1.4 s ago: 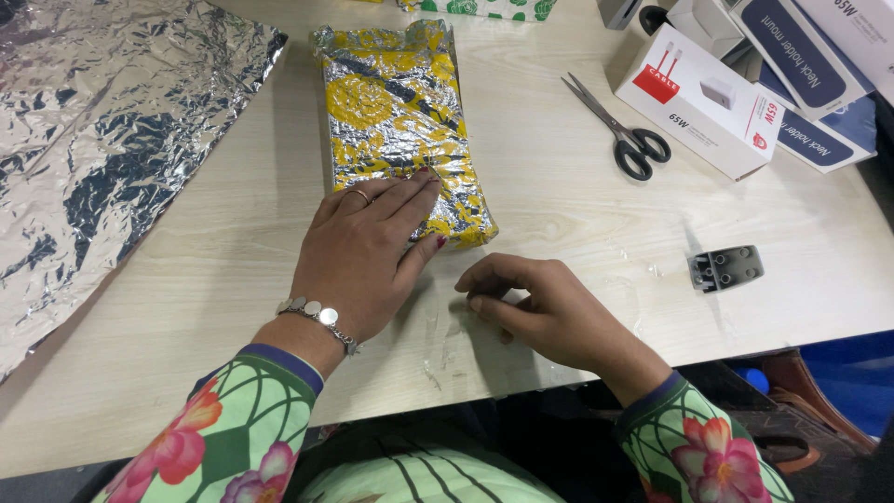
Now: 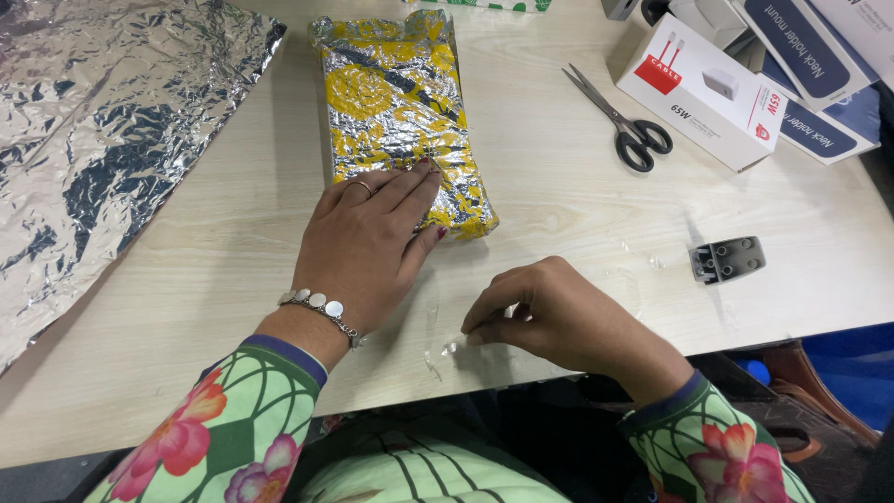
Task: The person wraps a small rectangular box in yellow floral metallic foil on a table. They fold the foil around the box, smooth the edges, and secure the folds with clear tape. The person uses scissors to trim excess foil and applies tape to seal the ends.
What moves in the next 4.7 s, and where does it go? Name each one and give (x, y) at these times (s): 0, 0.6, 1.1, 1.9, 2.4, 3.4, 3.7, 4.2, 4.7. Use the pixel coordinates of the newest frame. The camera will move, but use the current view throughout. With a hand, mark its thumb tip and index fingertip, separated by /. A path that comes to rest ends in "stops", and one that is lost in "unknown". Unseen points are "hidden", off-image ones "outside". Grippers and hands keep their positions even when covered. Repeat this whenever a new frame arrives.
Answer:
small strip of clear tape: (455, 344) (484, 240) (471, 164) (520, 136) (510, 156) (443, 163) stops
left hand: (435, 234)/(434, 174) (440, 228)/(438, 177) (421, 222)/(434, 187) (423, 224)/(435, 186) (421, 221)/(432, 186) (405, 187)/(427, 178) (403, 190)/(423, 174) (394, 186)/(409, 136) (397, 192)/(401, 121)
right hand: (479, 336)/(468, 327) (517, 231)/(508, 235) (518, 173)/(497, 162) (570, 154)/(542, 140) (529, 143)/(516, 154) (451, 163)/(448, 161) (448, 163)/(449, 160) (455, 162)/(454, 167) (451, 171)/(455, 168)

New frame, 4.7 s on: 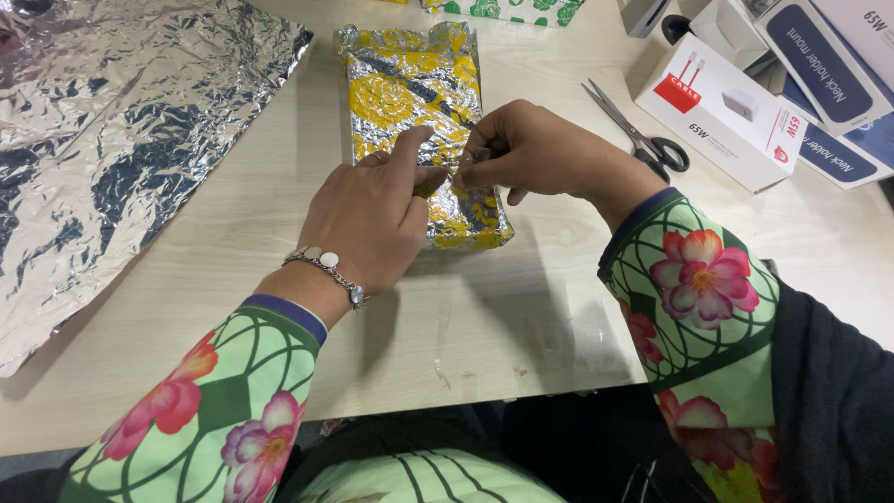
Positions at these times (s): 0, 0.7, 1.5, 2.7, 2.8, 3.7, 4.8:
small strip of clear tape: (458, 175) (470, 161) (539, 125) (548, 178) (549, 180) (547, 185) (534, 185)
left hand: (411, 200)/(417, 132) (429, 225)/(449, 192) (435, 232)/(448, 195) (438, 234)/(456, 175) stops
right hand: (463, 182)/(468, 179) (480, 163)/(480, 165) (541, 117)/(544, 133) (556, 177)/(562, 172) (555, 183)/(563, 176) (569, 191)/(582, 142) (540, 197)/(545, 165)

